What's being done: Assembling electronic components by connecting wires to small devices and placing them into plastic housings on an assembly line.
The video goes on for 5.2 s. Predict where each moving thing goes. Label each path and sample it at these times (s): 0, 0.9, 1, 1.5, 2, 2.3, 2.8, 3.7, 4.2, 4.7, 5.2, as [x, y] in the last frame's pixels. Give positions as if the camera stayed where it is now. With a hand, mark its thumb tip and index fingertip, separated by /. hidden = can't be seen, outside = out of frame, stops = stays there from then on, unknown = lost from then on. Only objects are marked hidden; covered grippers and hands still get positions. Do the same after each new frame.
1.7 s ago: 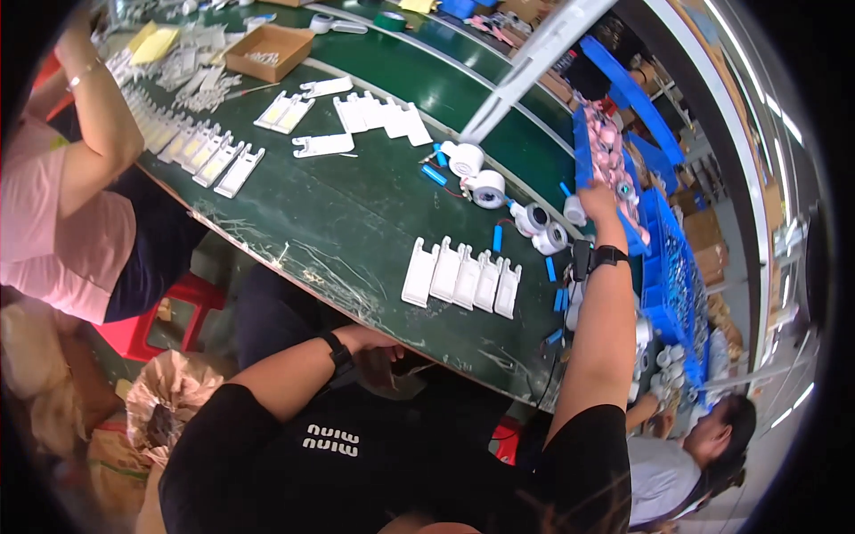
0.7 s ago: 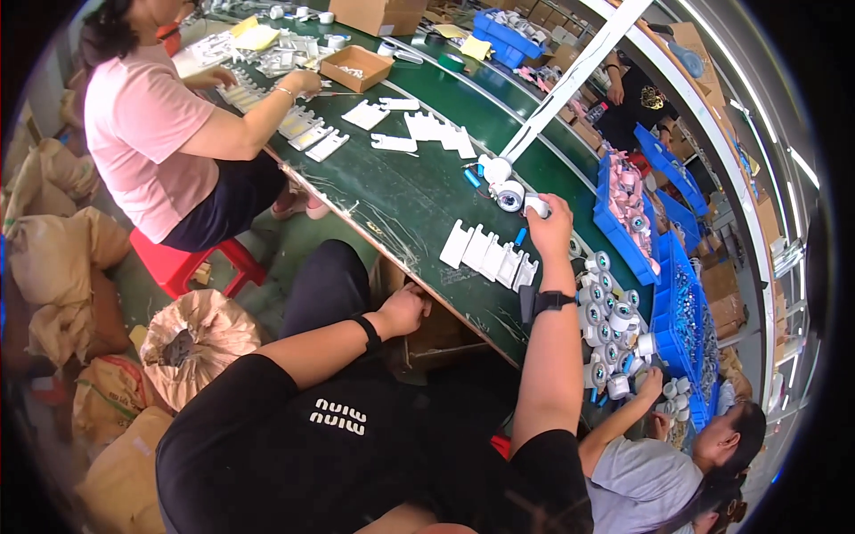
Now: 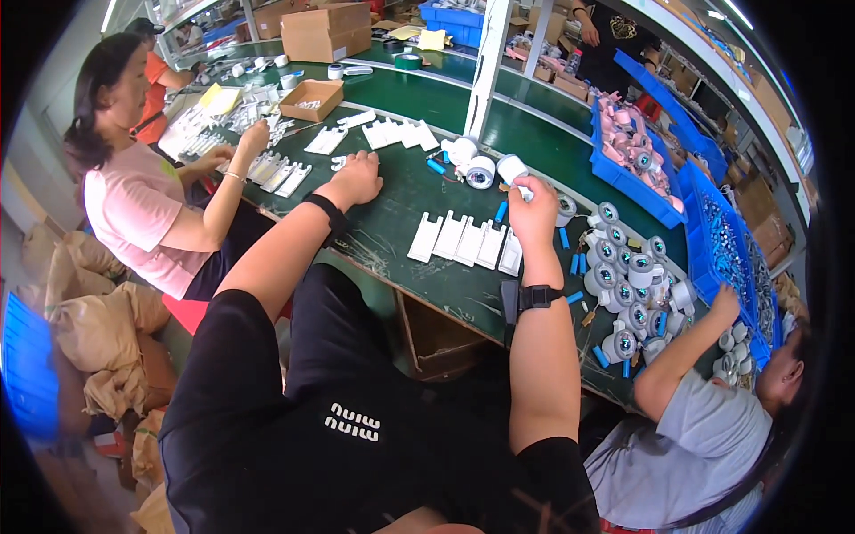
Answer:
white plastic handle housing: [425, 238] [401, 243] [401, 244] [401, 248] [401, 241] [425, 230] [425, 230] [425, 230] [425, 230] hidden hidden
white plastic handle housing: [425, 136] [425, 136] [425, 136] [425, 136] [425, 136] [425, 136] [425, 136] [434, 144] [396, 200] [425, 228] [411, 232]
white plastic handle housing: [407, 135] [407, 135] [407, 135] [407, 135] [407, 135] [407, 135] [407, 135] [391, 169] [381, 193] [406, 228] [400, 224]
white plastic handle housing: [393, 132] [393, 132] [393, 132] [393, 132] [393, 132] hidden hidden hidden [370, 186] [384, 214] hidden
white plastic handle housing: [382, 133] [382, 133] [382, 133] [382, 133] [382, 133] hidden hidden hidden [354, 185] [373, 199] [378, 190]
white plastic handle housing: [373, 136] [373, 136] [373, 136] [373, 136] [373, 136] hidden hidden [383, 136] [340, 187] [354, 193] [353, 193]
left hand: [377, 177]/[374, 162] [391, 243]/[394, 241] [390, 245]/[392, 243] [391, 248]/[385, 243] [398, 223]/[400, 216] [374, 328]/[377, 335] [424, 344]/[434, 342] [425, 170]/[427, 148] [373, 237]/[387, 209] [376, 247]/[397, 235] [395, 235]/[395, 234]
right hand: [514, 188]/[518, 183] [397, 257]/[411, 193] [398, 260]/[412, 195] [397, 262]/[416, 194] [401, 260]/[423, 195] [408, 256]/[423, 201] [416, 245]/[428, 201] [441, 211]/[449, 200] [438, 214]/[448, 200] [413, 242]/[425, 188] [396, 253]/[417, 196]

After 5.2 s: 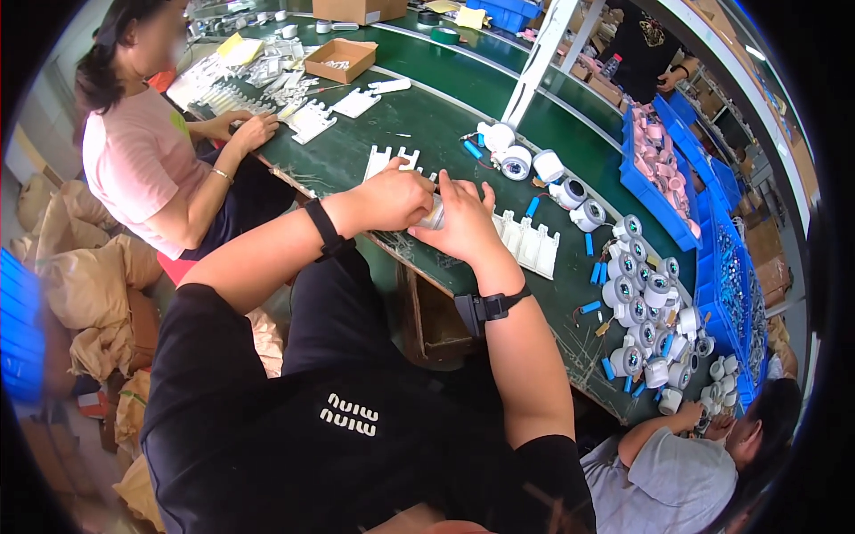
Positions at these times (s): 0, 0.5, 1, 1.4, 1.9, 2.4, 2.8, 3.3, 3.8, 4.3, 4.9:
white plastic handle housing: [424, 204] [418, 198] [412, 193] [412, 193] [412, 193] [413, 195] [411, 195] [409, 194] [407, 194] [407, 202] hidden
small yellow tape backing: hidden hidden [432, 166] [419, 326] hidden hidden hidden hidden hidden hidden hidden
left hand: [417, 214]/[417, 213] [413, 213]/[411, 209] [419, 184]/[421, 172] [416, 323]/[409, 328] [437, 312]/[438, 300] [441, 328]/[432, 323] [419, 208]/[411, 205] [397, 201]/[393, 195] [397, 172]/[396, 165] [426, 310]/[432, 304] [364, 278]/[368, 287]
right hand: [416, 233]/[444, 175] [412, 231]/[452, 163] [414, 229]/[459, 158] [416, 219]/[433, 162] [406, 210]/[420, 150] [406, 214]/[423, 156] [406, 212]/[425, 152] [400, 220]/[421, 153] [404, 217]/[427, 152] [395, 216]/[405, 168] [388, 208]/[389, 182]

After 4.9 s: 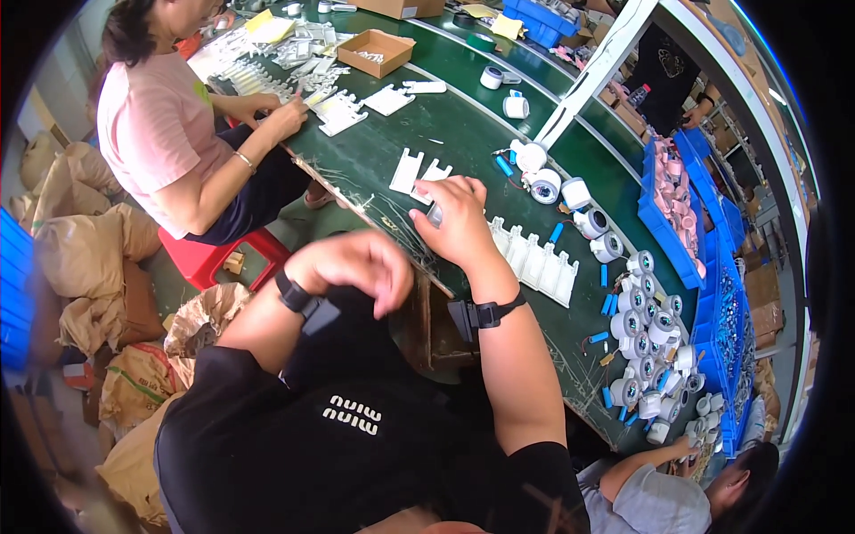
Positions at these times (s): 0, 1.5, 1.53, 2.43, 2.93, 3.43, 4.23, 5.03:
white plastic handle housing: [432, 180] [427, 190] [428, 192] [422, 196] [421, 198] [418, 174] hidden [437, 189]
left hand: [391, 291]/[393, 300] [412, 195]/[410, 190] [413, 196]/[412, 192] [375, 313]/[367, 312] [441, 314]/[451, 304] [413, 312]/[394, 313] [405, 189]/[406, 182] [445, 335]/[444, 333]
right hand: [415, 217]/[420, 190] [417, 214]/[442, 169] [416, 215]/[441, 170] [411, 212]/[443, 167] [409, 205]/[415, 169] [408, 199]/[430, 136] [398, 204]/[442, 132] [529, 173]/[542, 155]

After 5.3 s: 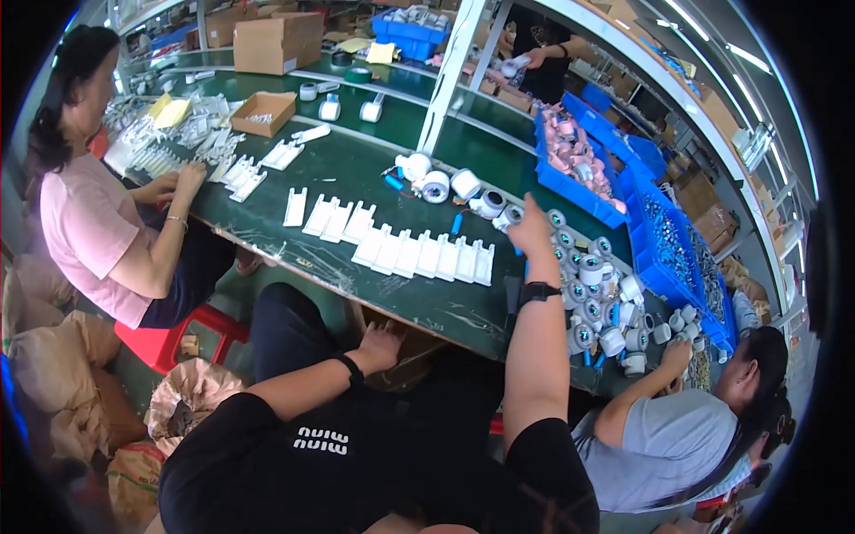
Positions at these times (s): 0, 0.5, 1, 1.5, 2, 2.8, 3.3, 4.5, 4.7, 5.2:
white fan head with wired battery: [509, 216] [540, 198] [539, 196] [528, 200] [530, 198] [514, 169] [473, 171] [516, 121] [497, 117] [482, 147]
white fan head with dark face: [489, 203] [489, 203] [489, 203] [489, 203] [489, 203] [489, 203] [489, 203] [489, 203] [489, 203] [518, 183]
white plastic handle housing: [484, 264] [484, 264] [484, 264] [484, 264] [484, 264] [484, 264] [484, 264] [502, 187] hidden hidden
left hand: [398, 341]/[400, 332] [437, 374]/[449, 386] outside outside [399, 416]/[439, 411] [523, 176]/[524, 171] [462, 162]/[489, 165] [528, 138]/[506, 120] [506, 139]/[499, 122] [519, 198]/[518, 170]
right hand: [510, 222]/[523, 191] [523, 200]/[551, 186] [522, 199]/[554, 182] [509, 202]/[545, 181] [509, 199]/[546, 178] [490, 261]/[473, 238] [491, 258]/[481, 245] [515, 249]/[518, 244] [509, 245]/[511, 240] [493, 244]/[518, 233]

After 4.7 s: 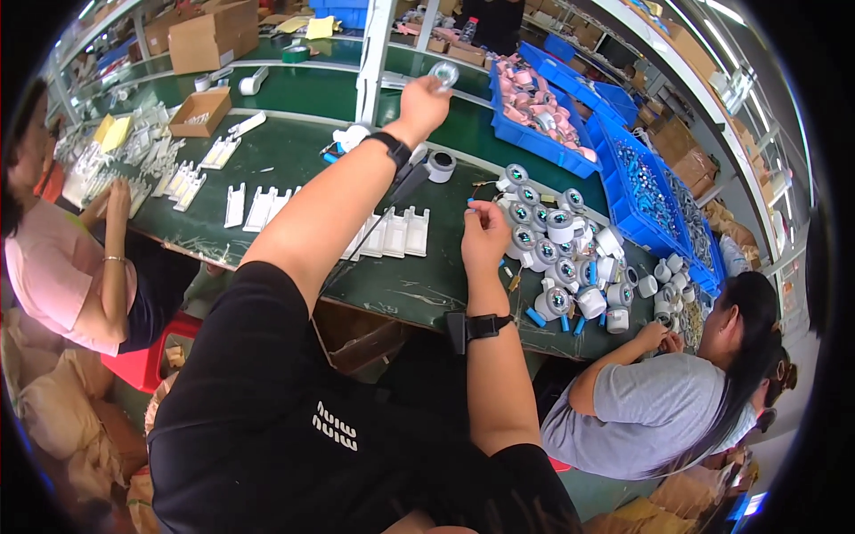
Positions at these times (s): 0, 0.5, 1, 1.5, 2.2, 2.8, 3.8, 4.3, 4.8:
white fan head with wired battery: hidden hidden hidden hidden hidden hidden [447, 170] [413, 149] [392, 136]
white fan head with wired battery: [442, 76] [430, 110] [430, 110] [430, 110] [430, 110] [430, 110] [430, 110] hidden hidden
white fan head with dark face: [440, 166] [470, 144] [424, 133] [426, 141] [431, 153] [448, 92] [413, 83] stops
white plastic handle housing: [417, 232] [417, 232] [417, 232] [417, 232] [417, 232] [459, 153] [428, 99] stops
left hand: [454, 98]/[445, 81] [474, 160]/[470, 129] [434, 139]/[420, 118] [448, 153]/[426, 128] [451, 168]/[433, 138] [455, 108]/[441, 90] [444, 148]/[457, 161] [376, 131]/[402, 137] [343, 127]/[371, 125]
right hand: [468, 211]/[469, 205] [451, 212]/[478, 197] [455, 211]/[440, 203] [439, 227]/[439, 213] [431, 234]/[435, 228] [456, 209]/[454, 205] [443, 214]/[440, 200] [436, 230]/[432, 215] [415, 212]/[407, 196]

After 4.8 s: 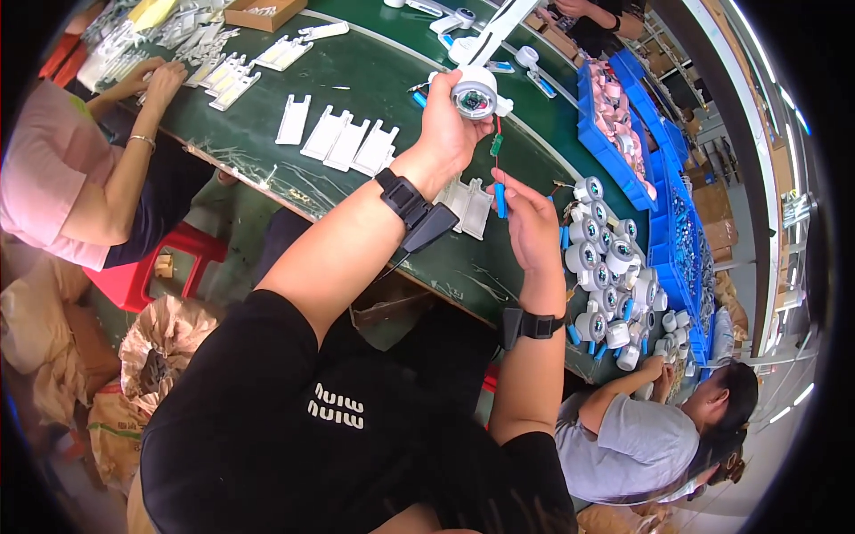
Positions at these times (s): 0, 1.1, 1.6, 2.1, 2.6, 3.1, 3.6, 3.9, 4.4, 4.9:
white fan head with wired battery: [474, 93] [518, 140] [519, 113] [529, 85] [529, 85] [529, 85] [529, 85] [529, 85] [529, 85] hidden
white fan head with wired battery: [472, 117] [472, 117] [472, 117] [519, 118] [507, 87] [521, 101] [505, 90] [492, 95] [508, 124] [570, 93]
white plastic handle housing: [476, 211] [485, 213] [532, 98] [537, 96] hidden hidden hidden hidden hidden hidden
white plastic handle housing: [456, 204] [456, 204] [456, 204] [456, 204] [456, 204] [456, 204] [456, 204] [456, 204] [456, 204] [528, 158]
left hand: [455, 72]/[485, 82] [543, 124]/[540, 135] [520, 82]/[550, 73] [516, 121]/[517, 101] [501, 77]/[507, 81] [519, 94]/[516, 101] [505, 80]/[509, 90] [502, 90]/[481, 90] [519, 132]/[500, 105] [578, 96]/[556, 90]
right hand: [501, 193]/[495, 172] [526, 199]/[524, 200] unknown

